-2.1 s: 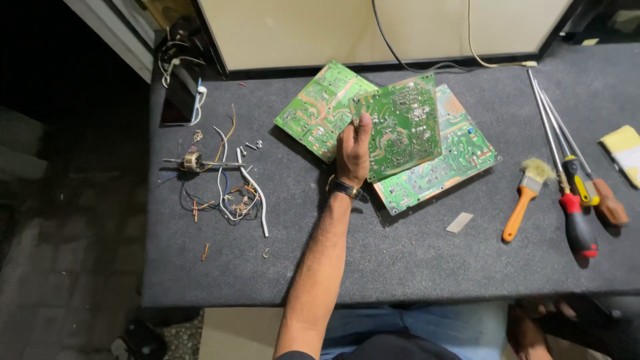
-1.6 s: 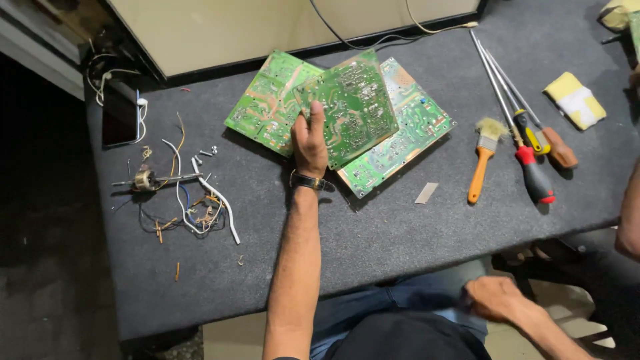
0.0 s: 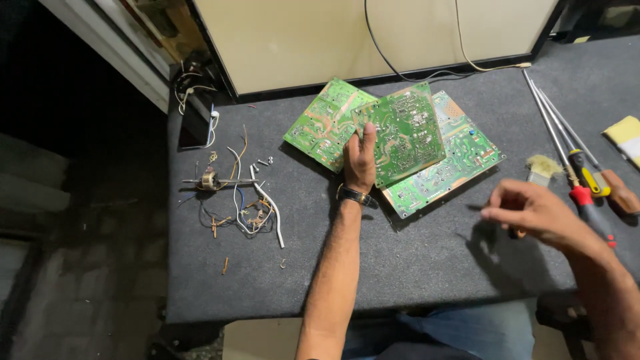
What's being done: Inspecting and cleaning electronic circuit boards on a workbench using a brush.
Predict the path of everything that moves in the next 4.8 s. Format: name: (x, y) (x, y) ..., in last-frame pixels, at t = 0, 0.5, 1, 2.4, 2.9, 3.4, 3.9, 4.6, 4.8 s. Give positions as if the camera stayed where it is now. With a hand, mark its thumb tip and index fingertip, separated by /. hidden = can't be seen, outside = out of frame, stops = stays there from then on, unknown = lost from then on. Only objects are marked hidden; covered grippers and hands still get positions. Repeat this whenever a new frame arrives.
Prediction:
small metal blade: (480, 208) (442, 113) (422, 121) (425, 122) (424, 124) (462, 100) (431, 116) stops
left hand: (368, 126)/(363, 152) (366, 125)/(366, 152) (365, 124)/(372, 152) (367, 122)/(371, 148) (368, 122)/(371, 150) (360, 121)/(367, 144) (359, 121)/(367, 141) (357, 131)/(365, 133) (357, 132)/(366, 134)
right hand: (482, 215)/(496, 216) (444, 115)/(453, 111) (423, 129)/(422, 120) (419, 128)/(418, 122) (418, 129)/(417, 124) (456, 105)/(455, 109) (426, 126)/(426, 125) stops

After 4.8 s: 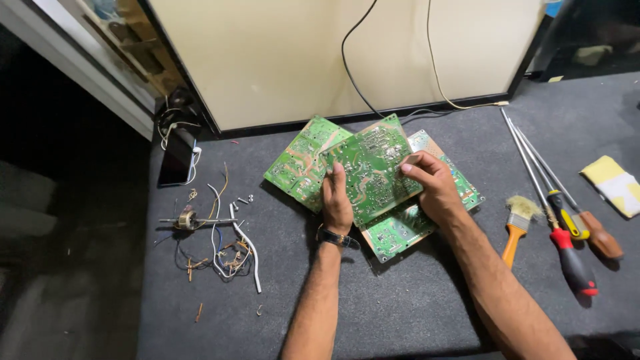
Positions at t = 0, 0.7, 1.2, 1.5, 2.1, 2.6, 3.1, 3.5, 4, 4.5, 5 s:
left hand: (336, 171)/(346, 171) (337, 170)/(344, 174) (336, 167)/(345, 175) (334, 166)/(343, 168) (340, 167)/(350, 185) (341, 164)/(349, 189) (340, 163)/(348, 187) (340, 162)/(349, 185) (340, 164)/(349, 186) (340, 162)/(350, 181) (338, 162)/(348, 180)

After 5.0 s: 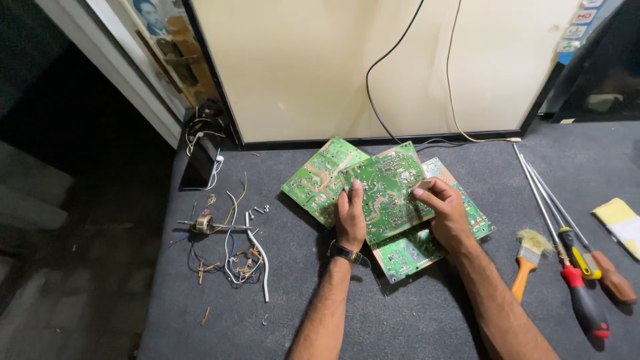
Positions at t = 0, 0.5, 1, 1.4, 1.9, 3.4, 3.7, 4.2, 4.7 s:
dark green circuit board: (388, 193) (388, 192) (388, 191) (387, 192) (385, 192) (395, 221) (397, 198) (402, 195) (400, 200)
small metal blade: (423, 186) (422, 186) (421, 186) (420, 185) (419, 186) (406, 194) (414, 193) (427, 190) (441, 187)
left hand: (356, 180)/(364, 198) (357, 183)/(363, 199) (357, 179)/(364, 202) (359, 177)/(365, 201) (338, 182)/(357, 188) (353, 194)/(358, 178) (349, 190)/(344, 185) (348, 182)/(350, 171) (346, 186)/(357, 170)
right hand: (414, 189)/(415, 189) (413, 190)/(413, 189) (414, 189)/(415, 189) (412, 190)/(413, 189) (411, 191)/(412, 191) (405, 198)/(401, 200) (397, 200)/(402, 203) (419, 192)/(421, 194) (443, 184)/(447, 191)

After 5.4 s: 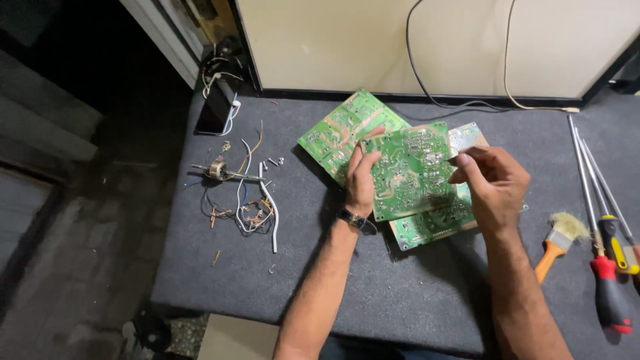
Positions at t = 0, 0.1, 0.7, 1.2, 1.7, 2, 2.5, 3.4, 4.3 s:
dark green circuit board: (410, 172) (411, 173) (405, 165) (402, 162) (404, 165) (406, 161) (410, 158) stops
small metal blade: (457, 158) (462, 157) (448, 161) (428, 170) (424, 172) (426, 169) (429, 165) stops
left hand: (376, 153)/(378, 127) (376, 153)/(379, 127) (368, 151)/(373, 128) (370, 148)/(375, 127) (368, 144)/(375, 128) (367, 140)/(376, 125) (371, 136)/(381, 121) (372, 134)/(380, 121) (376, 134)/(383, 121)
right hand: (458, 156)/(459, 155) (459, 155)/(462, 153) (452, 159)/(454, 156) (427, 171)/(427, 164) (426, 170)/(426, 162) (428, 167)/(427, 159) (430, 165)/(432, 160) stops

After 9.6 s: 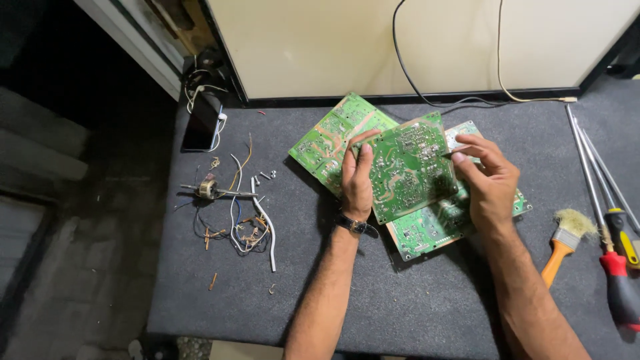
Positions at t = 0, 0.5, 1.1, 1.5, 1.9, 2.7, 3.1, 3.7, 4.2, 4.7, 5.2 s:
small metal blade: (456, 152) (441, 157) stops
left hand: (366, 143)/(375, 127) (364, 141)/(363, 116) (353, 144)/(382, 126) (349, 143)/(380, 128) (358, 142)/(377, 129) (378, 144)/(381, 133) (379, 147)/(381, 134) (378, 145)/(380, 136) (378, 141)/(380, 136) (381, 142)/(376, 138) (379, 145)/(377, 142)
right hand: (456, 153)/(457, 150) (440, 162)/(441, 156) stops

